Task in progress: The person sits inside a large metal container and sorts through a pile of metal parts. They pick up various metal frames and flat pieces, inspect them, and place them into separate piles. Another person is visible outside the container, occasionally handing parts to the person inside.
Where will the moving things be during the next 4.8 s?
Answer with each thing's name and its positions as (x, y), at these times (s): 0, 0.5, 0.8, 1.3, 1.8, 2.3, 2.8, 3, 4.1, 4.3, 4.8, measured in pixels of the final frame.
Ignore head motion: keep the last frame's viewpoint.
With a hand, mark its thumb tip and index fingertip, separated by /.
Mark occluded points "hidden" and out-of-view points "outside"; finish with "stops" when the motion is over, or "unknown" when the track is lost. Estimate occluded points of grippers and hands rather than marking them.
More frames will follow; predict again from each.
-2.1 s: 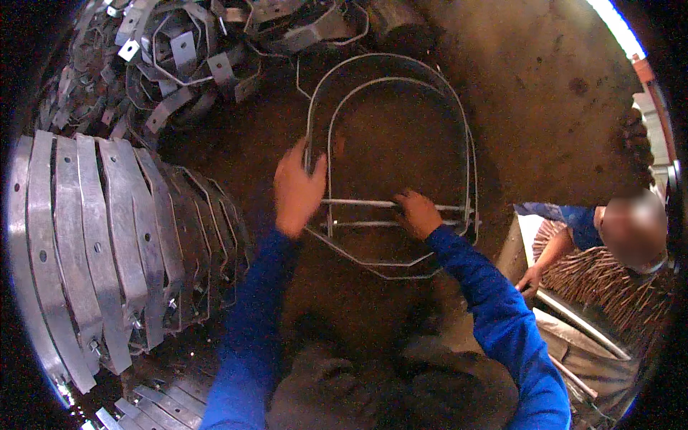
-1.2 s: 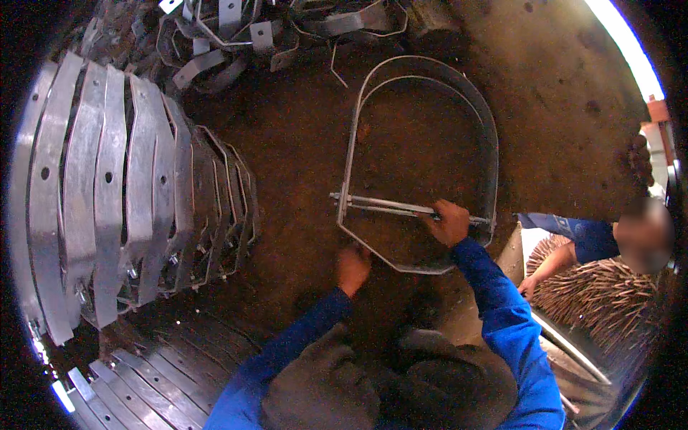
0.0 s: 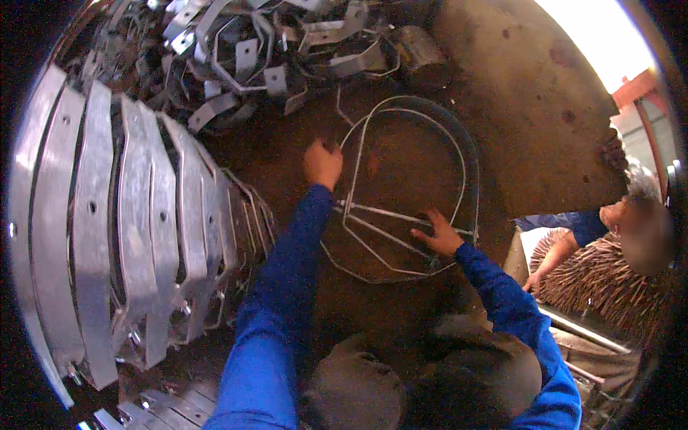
bent metal bracket: (340, 105) (324, 110) (355, 84) (426, 157) (196, 25) hidden hidden hidden hidden hidden hidden
bunch of bent metal brackets: (360, 62) (360, 62) (360, 62) (360, 62) (360, 62) (360, 62) (357, 63) (356, 62) (401, 236) (400, 245) (386, 254)
left hand: (334, 146)/(319, 147) (329, 116)/(319, 116) (331, 130)/(323, 116) (368, 217)/(350, 198) (320, 291)/(321, 296) (318, 173)/(311, 181) (345, 59)/(338, 58) (335, 68)/(332, 60) (362, 228)/(349, 236) (363, 244)/(351, 251) (339, 244)/(323, 244)
right hand: (415, 228)/(423, 213) (439, 222)/(438, 218) (447, 208)/(444, 205) (449, 188)/(433, 159) outside (359, 71)/(364, 70) (382, 45)/(373, 62) (381, 40)/(368, 51) (430, 213)/(428, 202) (430, 216)/(424, 216) (422, 232)/(425, 226)

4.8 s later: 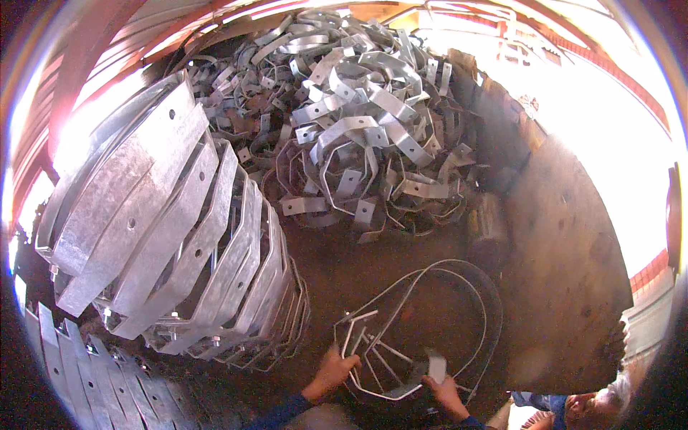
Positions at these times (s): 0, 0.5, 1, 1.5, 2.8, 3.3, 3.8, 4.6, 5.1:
bunch of bent metal brackets: (389, 382) (349, 375) (435, 323) (500, 179) hidden hidden hidden hidden hidden
left hand: (357, 358)/(346, 352) (344, 366)/(329, 353) (428, 333)/(411, 312) (496, 213)/(447, 148) (376, 236)/(350, 213) (377, 231)/(351, 216) (363, 221)/(337, 215) (363, 190)/(326, 176) (357, 199)/(327, 182)
right hand: (428, 377)/(434, 373) (433, 176)/(437, 168) (419, 378)/(437, 352) (399, 289)/(409, 242) (434, 346)/(434, 346) (437, 350)/(438, 348) (445, 282)/(447, 278) (368, 161)/(383, 158) (356, 166)/(380, 157)

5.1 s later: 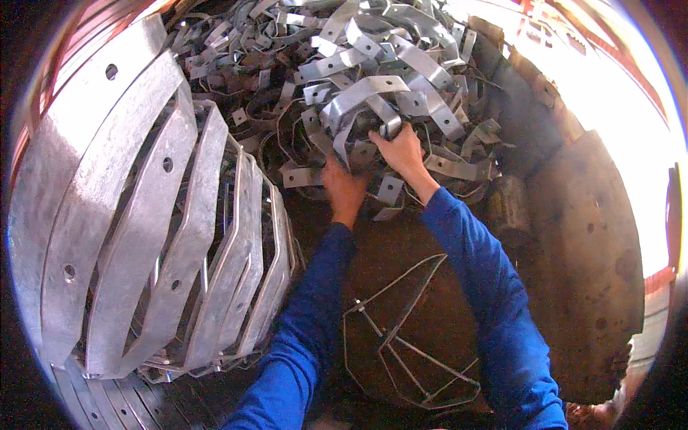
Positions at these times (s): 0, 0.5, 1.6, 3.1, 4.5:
bent metal bracket: (368, 110) (368, 114) (510, 295) hidden hidden
bent metal bracket: (355, 157) (353, 155) (376, 311) hidden hidden
tangled bent metal brackets: hidden hidden (353, 97) (353, 97) (373, 134)
left hand: (366, 173)/(331, 152) (357, 165)/(336, 149) (368, 342)/(350, 321) (430, 97)/(388, 88) (429, 142)/(413, 112)
right hand: (369, 135)/(397, 126) (364, 134)/(392, 123) (503, 327)/(531, 310) (466, 384)/(466, 379) (479, 397)/(477, 394)

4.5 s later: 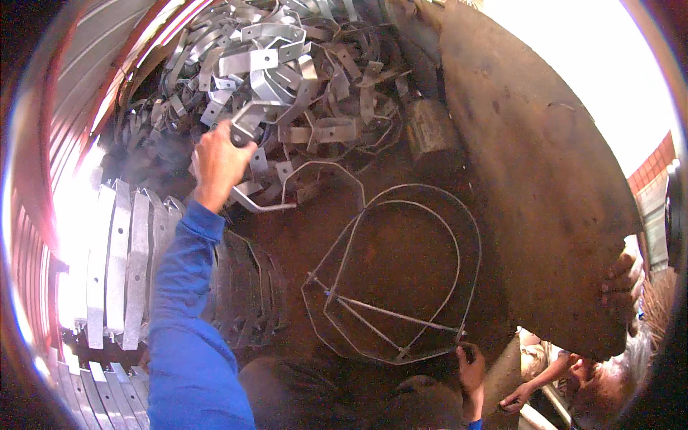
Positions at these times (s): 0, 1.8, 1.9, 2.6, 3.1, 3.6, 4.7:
tangled bent metal brackets: (243, 145) (258, 261) (258, 261) (358, 304) hidden hidden hidden
bent metal bracket: hidden hidden hidden (278, 309) (278, 309) (305, 301) (281, 275)
left hand: (249, 138)/(230, 126) (246, 277)/(230, 247) (248, 276)/(232, 246) (334, 277)/(333, 260) (236, 198)/(234, 181) (291, 312)/(293, 302) (284, 300)/(282, 291)
right hand: (459, 347)/(461, 344) (410, 327)/(420, 314) (401, 328)/(415, 307) (423, 304)/(435, 274) (239, 133)/(245, 113) (339, 267)/(346, 270) (324, 261)/(331, 224)

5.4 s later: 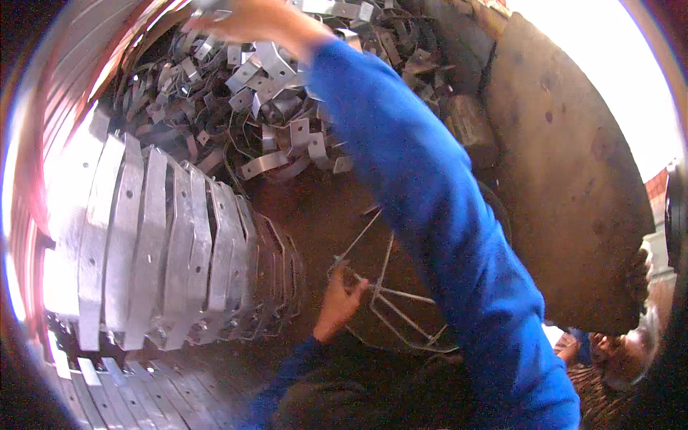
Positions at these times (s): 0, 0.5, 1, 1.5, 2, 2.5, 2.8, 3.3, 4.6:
bent metal bracket: (343, 91) (343, 91) (298, 107) (393, 169) hidden hidden hidden hidden hidden
bent metal bracket: hidden hidden (260, 97) (260, 97) (292, 100) (317, 104) (331, 76) hidden hidden
left hand: (360, 282)/(347, 268) (361, 301)/(354, 291) (347, 297)/(340, 289) (348, 295)/(344, 290) (344, 310)/(337, 304) (356, 310)/(349, 305) (355, 307)/(348, 302) (344, 312)/(341, 309) (364, 315)/(361, 310)
right hand: (243, 79)/(264, 48) (321, 122)/(323, 112) (317, 113)/(322, 104) (441, 222)/(457, 202) (264, 126)/(275, 114) (327, 115)/(342, 113) (339, 113)/(353, 110) (198, 22)/(206, 2) (279, 35)/(289, 6)

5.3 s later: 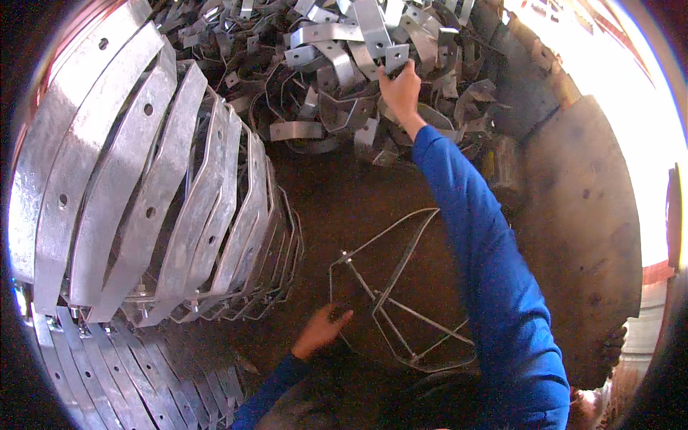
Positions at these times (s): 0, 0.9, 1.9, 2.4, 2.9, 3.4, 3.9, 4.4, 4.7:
large metal loop hanger with cross bolt: (432, 299) (432, 299) (432, 299) (432, 299) (432, 299) (432, 299) (447, 296) (428, 294) (422, 297)
bent metal bracket: hidden hidden (319, 197) (374, 193) hidden hidden hidden hidden hidden
left hand: (349, 316)/(339, 306) (359, 313)/(351, 307) (348, 314)/(342, 308) (371, 312)/(362, 302) (357, 309)/(351, 304) (378, 305)/(359, 283) (369, 305)/(363, 282) (345, 289)/(344, 268) (330, 297)/(329, 278)
right hand: (375, 68)/(401, 62) (273, 9)/outside (360, 208)/(359, 204) (434, 266)/(430, 249) (228, 95)/(225, 85) (463, 303)/(471, 291) (478, 329)/(485, 334) (472, 322)/(476, 326) (474, 325)/(478, 322)

